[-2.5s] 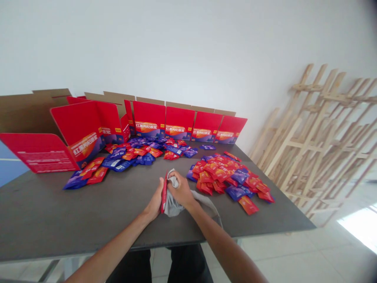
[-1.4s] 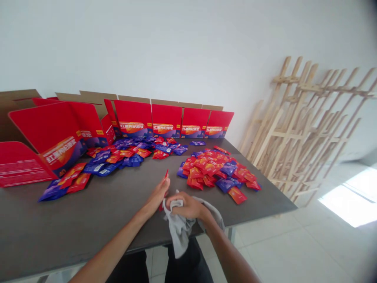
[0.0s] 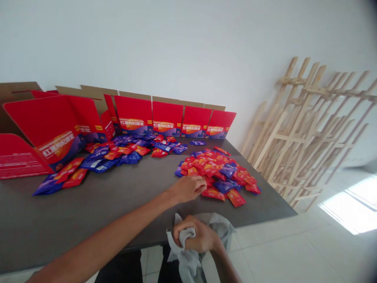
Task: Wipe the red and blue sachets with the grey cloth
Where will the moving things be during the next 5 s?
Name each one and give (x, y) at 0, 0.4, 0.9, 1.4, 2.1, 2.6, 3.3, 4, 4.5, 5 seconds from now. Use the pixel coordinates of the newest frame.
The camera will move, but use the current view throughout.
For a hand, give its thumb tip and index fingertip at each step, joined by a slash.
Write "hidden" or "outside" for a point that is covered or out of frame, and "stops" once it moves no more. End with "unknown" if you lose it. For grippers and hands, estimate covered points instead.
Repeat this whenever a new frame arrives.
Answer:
grey cloth: (190, 256) (183, 246) (170, 210) (156, 197) (154, 193) (156, 206) (155, 205) (153, 196) (150, 203) (153, 211)
blue sachet: (92, 162) (94, 165) (96, 168) (133, 177) (147, 171) (148, 168) (147, 168) (146, 168) (143, 169) (140, 168)
left hand: (204, 188)/(204, 191) (110, 164)/(104, 156) (114, 174)/(109, 169) (134, 179)/(137, 171) (148, 169)/(154, 168) (145, 169)/(149, 165) (143, 170)/(146, 166) (148, 174)/(159, 177) (145, 174)/(148, 179) (141, 171)/(151, 176)
right hand: (183, 249)/(181, 249) (176, 226)/(176, 224) (163, 193)/(162, 191) (157, 176)/(156, 176) (154, 174)/(151, 172) (147, 187)/(143, 188) (148, 184)/(144, 186) (154, 172)/(154, 171) (151, 181)/(148, 179) (146, 193)/(141, 195)

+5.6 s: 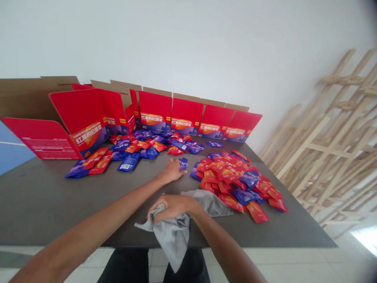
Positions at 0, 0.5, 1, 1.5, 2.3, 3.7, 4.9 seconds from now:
grey cloth: (173, 234) (174, 237) (174, 235) (164, 203) (169, 214) (167, 218) (166, 207)
blue sachet: (183, 165) (195, 172) (192, 173) stops
blue sachet: (129, 162) (129, 162) (132, 160) (156, 171) (160, 173) (156, 174) (161, 175)
left hand: (185, 171)/(179, 161) (194, 170)/(192, 170) (138, 165)/(126, 154) (154, 176)/(161, 165) (155, 177)/(164, 168) (151, 171)/(164, 176) (159, 176)/(166, 169)
right hand: (156, 220)/(146, 226) (156, 222)/(146, 229) (156, 222)/(150, 224) (165, 180)/(162, 178) (162, 194)/(156, 193) (158, 200)/(151, 199) (162, 185)/(159, 182)

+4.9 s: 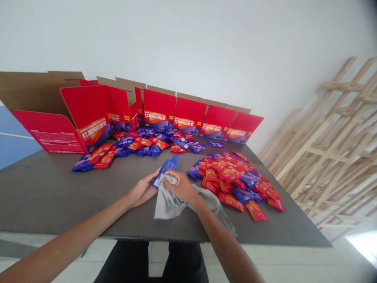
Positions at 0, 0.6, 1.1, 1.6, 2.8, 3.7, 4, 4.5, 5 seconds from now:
grey cloth: (169, 203) (169, 200) (168, 218) (168, 220) (168, 220) (167, 199) (167, 207) (171, 196) (169, 203)
blue sachet: (165, 171) (164, 172) (174, 164) (195, 171) (192, 173) stops
red sachet: (99, 153) (99, 153) (99, 153) (99, 153) (103, 150) (161, 165) (170, 164) (175, 167) (165, 167)
left hand: (162, 173)/(169, 166) (162, 174)/(168, 164) (177, 170)/(175, 158) (199, 162)/(201, 156) (108, 151)/(102, 152) (161, 159)/(165, 160) (166, 157)/(174, 154) (173, 165)/(183, 166) (163, 159)/(176, 159)
right hand: (165, 181)/(162, 179) (167, 179)/(164, 178) (156, 204)/(151, 202) (156, 208)/(149, 206) (156, 207)/(150, 204) (168, 176)/(164, 173) (162, 184)/(158, 183) (173, 173)/(171, 170) (165, 182)/(164, 180)

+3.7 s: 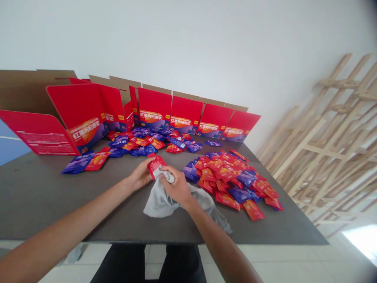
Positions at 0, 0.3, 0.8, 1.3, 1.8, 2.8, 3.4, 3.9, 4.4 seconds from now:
grey cloth: (161, 200) (162, 209) (166, 197) (164, 205) (165, 204) (170, 190) (177, 188) (165, 211) (165, 214)
red sachet: (156, 166) (165, 165) (170, 168) (160, 168) (161, 168) (167, 163) (171, 177) (159, 167) (179, 164)
left hand: (157, 160)/(160, 160) (162, 158)/(170, 155) (169, 166)/(179, 167) (158, 159)/(171, 159) (161, 160)/(172, 160) (169, 166)/(177, 164) (170, 169)/(180, 166) (158, 155)/(162, 155) (183, 162)/(180, 154)
right hand: (162, 177)/(159, 174) (157, 185)/(153, 184) (168, 173)/(166, 171) (160, 183)/(159, 181) (162, 184)/(159, 180) (174, 171)/(172, 167) (179, 166)/(178, 164) (157, 196)/(156, 192) (157, 200)/(156, 195)

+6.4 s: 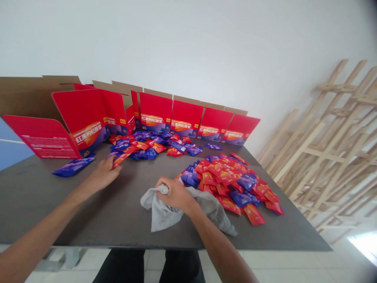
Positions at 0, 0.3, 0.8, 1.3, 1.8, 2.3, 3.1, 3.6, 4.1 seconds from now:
grey cloth: (164, 212) (165, 199) (169, 199) (170, 194) (168, 204) (168, 206) (168, 205) (170, 196) (167, 206)
red sachet: (122, 157) (157, 168) (163, 167) (175, 168) (166, 168) (165, 170) (160, 169) (169, 168) (164, 169)
left hand: (122, 165)/(117, 159) (157, 165)/(166, 171) (162, 170)/(165, 159) (169, 179)/(175, 173) (163, 171)/(169, 165) (162, 175)/(167, 168) (159, 169)/(162, 160) (169, 174)/(174, 170) (163, 170)/(172, 170)
right hand: (159, 194)/(157, 192) (167, 178)/(167, 178) (171, 175)/(172, 176) (175, 174)/(174, 172) (164, 187)/(162, 182) (166, 189)/(162, 185) (166, 188)/(163, 184) (174, 175)/(173, 173) (164, 187)/(162, 185)

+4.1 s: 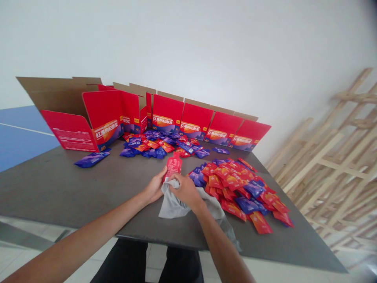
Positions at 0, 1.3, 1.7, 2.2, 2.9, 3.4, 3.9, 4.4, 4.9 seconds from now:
grey cloth: (174, 204) (179, 191) (174, 208) (173, 208) (173, 209) (174, 207) (173, 208) (176, 193) (172, 204)
red sachet: (174, 167) (179, 168) (175, 161) (233, 166) hidden hidden hidden hidden hidden
red sachet: (168, 147) (168, 147) (168, 147) (168, 147) (168, 147) (167, 147) (170, 162) (184, 166) (173, 167)
left hand: (172, 169)/(180, 169) (176, 172)/(184, 173) (172, 157)/(178, 153) (235, 175)/(238, 154) (188, 155)/(190, 151) (174, 155)/(173, 152) (168, 169)/(168, 160) (176, 177)/(178, 180) (169, 171)/(176, 172)
right hand: (172, 185)/(170, 183) (183, 173)/(182, 171) (169, 193)/(167, 191) unknown

